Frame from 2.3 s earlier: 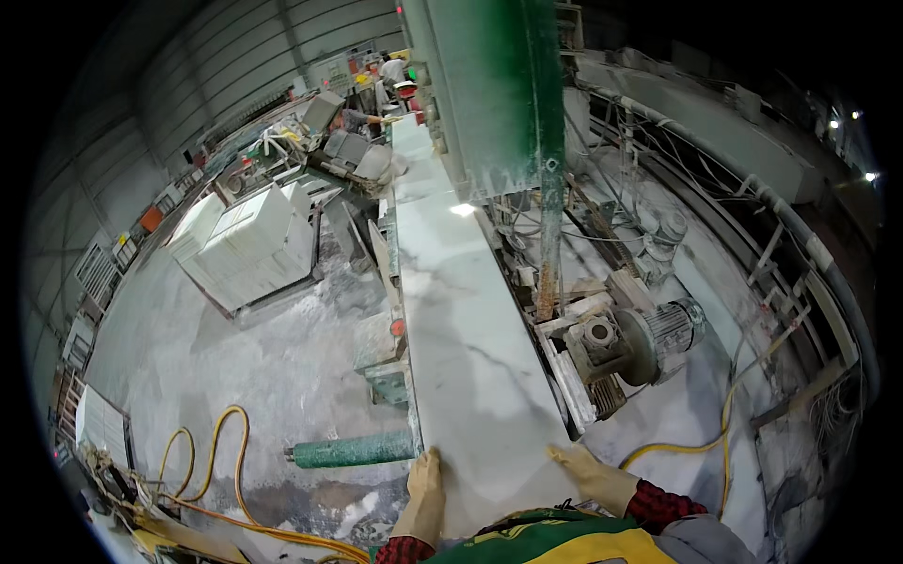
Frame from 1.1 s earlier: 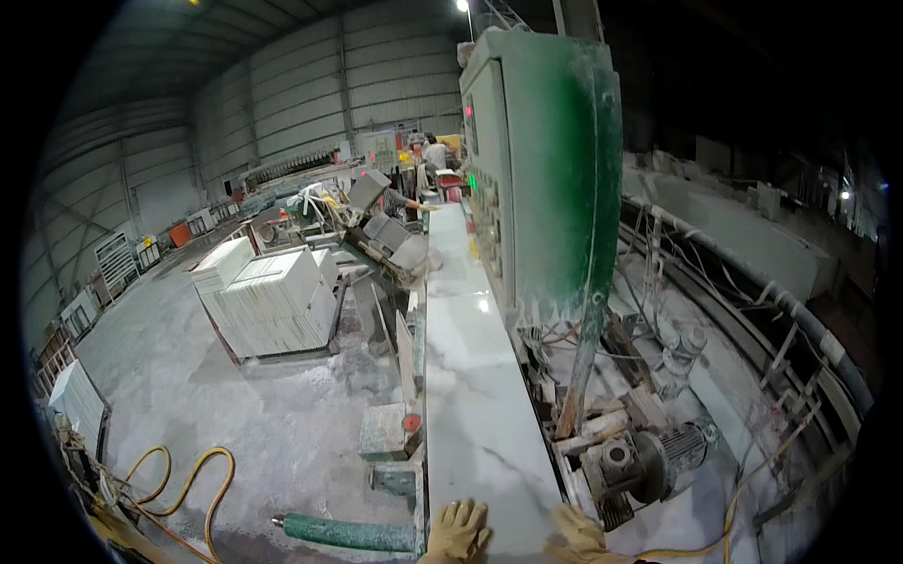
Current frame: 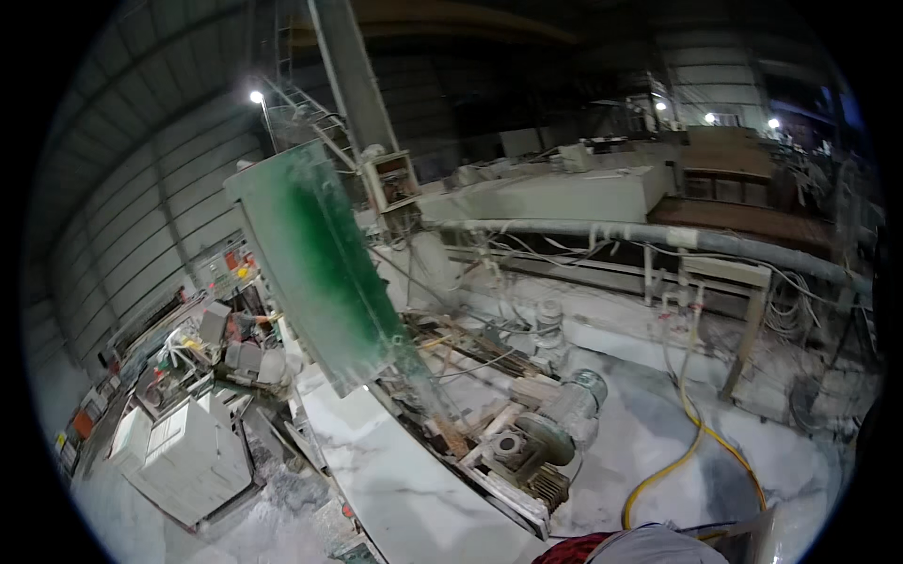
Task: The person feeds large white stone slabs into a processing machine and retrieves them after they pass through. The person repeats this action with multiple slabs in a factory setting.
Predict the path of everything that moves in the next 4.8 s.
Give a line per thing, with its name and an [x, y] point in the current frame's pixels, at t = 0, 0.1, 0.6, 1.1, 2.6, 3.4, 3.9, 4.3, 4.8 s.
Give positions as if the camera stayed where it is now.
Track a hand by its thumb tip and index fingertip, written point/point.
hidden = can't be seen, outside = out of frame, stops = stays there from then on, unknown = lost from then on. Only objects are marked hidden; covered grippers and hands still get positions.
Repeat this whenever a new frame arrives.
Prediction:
white marble slab with thin dark veins: [402, 489] [410, 495] [419, 496] [415, 494] [411, 502] [410, 498] [403, 526] stops
left hand: outside outside outside/[421, 561] outside/[410, 560] outside/[447, 563] outside/[455, 558] outside unknown
right hand: [472, 553]/[459, 530] [481, 552]/[468, 530] [515, 550]/[502, 534] [527, 550]/[513, 540] [530, 546]/[509, 542] [531, 542]/[510, 536] outside outside outside

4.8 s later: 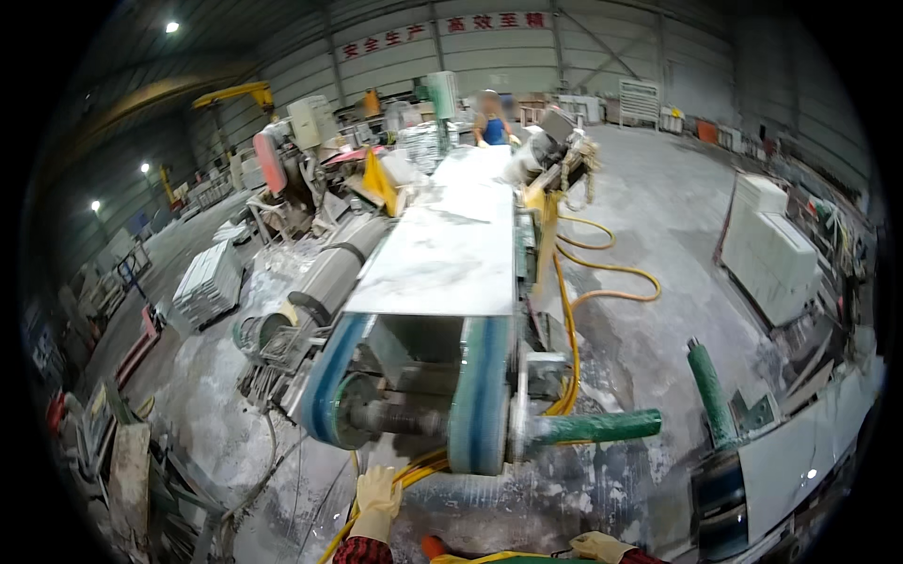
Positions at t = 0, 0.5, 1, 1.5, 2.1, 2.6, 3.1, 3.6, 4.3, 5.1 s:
left hand: [400, 483]/[391, 472] [320, 481]/[311, 476] [309, 472]/[301, 464] [313, 413]/[308, 395] [361, 372]/[360, 354] [361, 372]/[358, 356] [358, 374]/[356, 358] [359, 373]/[356, 358] [356, 378]/[354, 363] [354, 381]/[353, 365]
right hand: [569, 546]/[570, 549] [446, 507]/[444, 504] [472, 369]/[470, 363] [494, 366]/[502, 345] [505, 374]/[510, 357] [512, 378]/[512, 356] [499, 370]/[506, 352] [506, 374]/[510, 354] [500, 369]/[502, 350] [502, 365]/[498, 352]

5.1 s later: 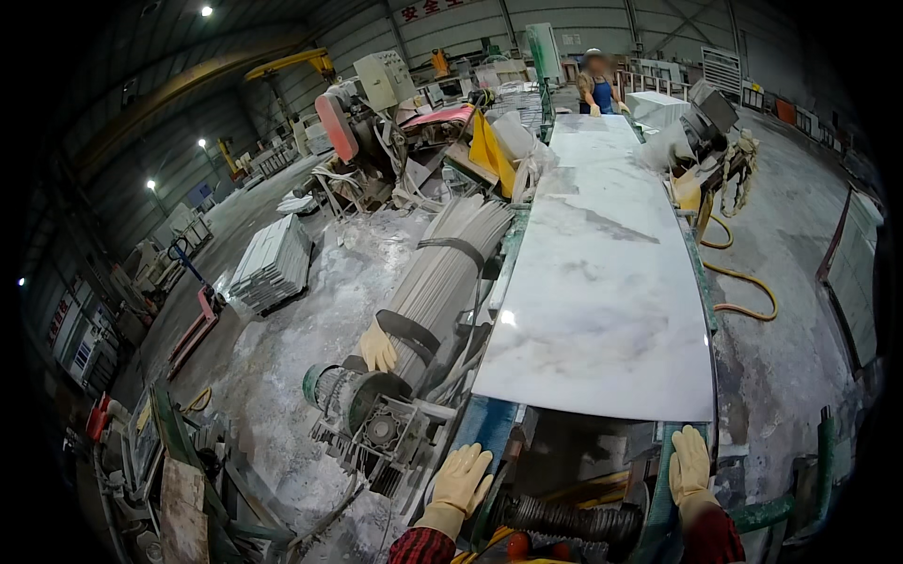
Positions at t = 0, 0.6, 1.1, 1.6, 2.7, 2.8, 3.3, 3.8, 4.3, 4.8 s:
left hand: [490, 476]/[488, 455] [487, 479]/[487, 459] [486, 482]/[487, 463] [485, 484]/[485, 465] [483, 491]/[483, 470] [483, 491]/[482, 471] [482, 493]/[482, 473] [482, 497]/[481, 476] stops
right hand: [678, 455]/[678, 440] [678, 458]/[677, 444] [679, 461]/[678, 445] [678, 463]/[678, 449] [678, 468]/[677, 456] [678, 469]/[677, 457] [677, 471]/[677, 460] [676, 472]/[678, 464] [673, 476]/[676, 467] [674, 472]/[677, 472]

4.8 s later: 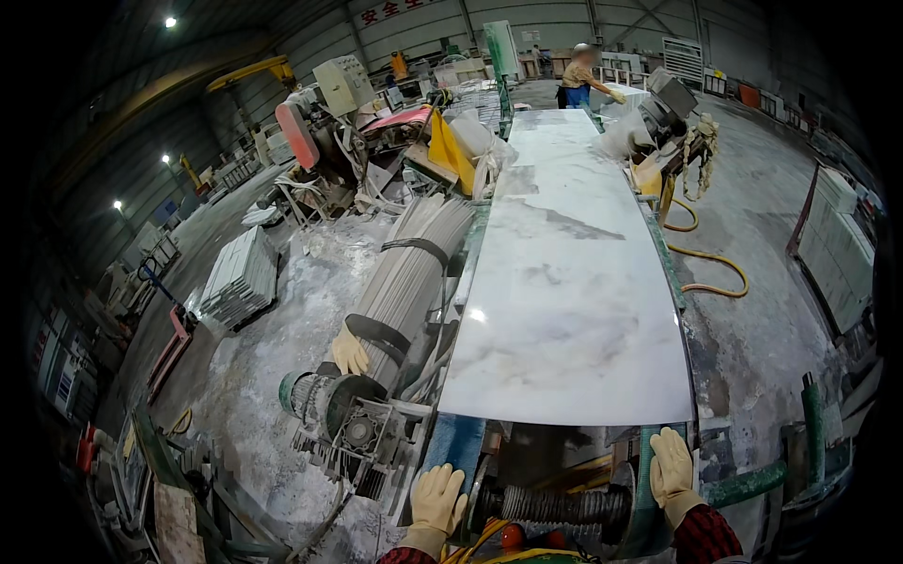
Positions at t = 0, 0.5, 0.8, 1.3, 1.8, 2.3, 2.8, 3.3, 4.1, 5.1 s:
left hand: [465, 497]/[461, 474] [465, 499]/[461, 477] [466, 500]/[460, 478] [468, 501]/[460, 482] [459, 469]/[453, 450] [475, 453]/[468, 427] [473, 453]/[466, 427] [471, 454]/[466, 430] [469, 458]/[463, 433] [469, 461]/[463, 439]
right hand: [656, 450]/[659, 450] [656, 458]/[657, 448] [656, 462]/[657, 449] [658, 464]/[658, 453] [660, 437]/[664, 429] [654, 438]/[662, 419] [656, 437]/[661, 420] [656, 441]/[661, 425] [658, 443]/[661, 429] [657, 450]/[662, 434]

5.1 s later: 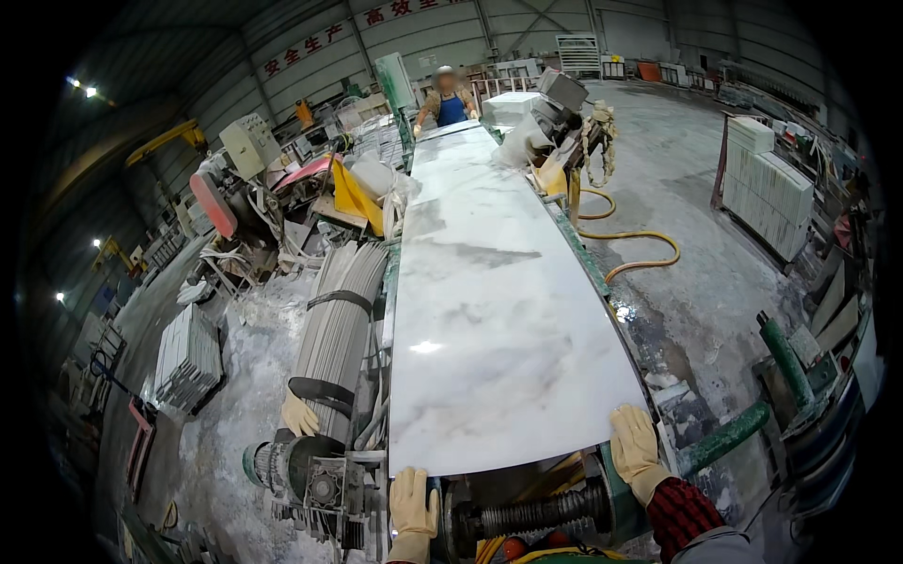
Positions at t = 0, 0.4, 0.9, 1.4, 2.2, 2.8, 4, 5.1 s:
left hand: [436, 493]/[423, 473] [433, 494]/[421, 476] [436, 498]/[423, 476] [435, 499]/[423, 479] [434, 503]/[423, 485] [435, 506]/[424, 488] [435, 513]/[424, 496] [438, 521]/[424, 501]
right hand: [617, 435]/[617, 419] [618, 436]/[617, 421] [619, 438]/[618, 424] [620, 441]/[619, 426] [621, 445]/[621, 431] [622, 447]/[621, 435] [625, 453]/[624, 436] [626, 460]/[625, 445]

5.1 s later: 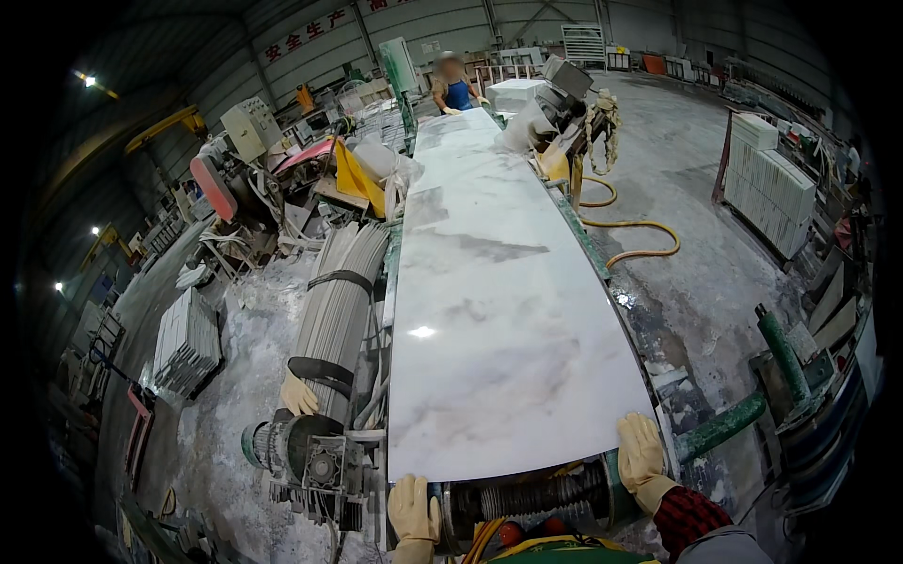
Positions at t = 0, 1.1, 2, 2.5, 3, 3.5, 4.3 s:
white marble slab with cloudy patches: [512, 405] [512, 405] [512, 405] [512, 405] [512, 405] [523, 446] [524, 563]
left hand: [436, 502]/[423, 481] [436, 508]/[424, 486] [437, 511]/[425, 493] [440, 511]/[426, 496] [431, 519]/[416, 500] [434, 531]/[424, 511] [495, 507]/[471, 500]
right hand: [625, 443]/[624, 428] [626, 448]/[626, 434] [625, 452]/[627, 440] [628, 455]/[628, 444] [560, 523]/[552, 510] [536, 458]/[531, 453] [548, 556]/[537, 554]

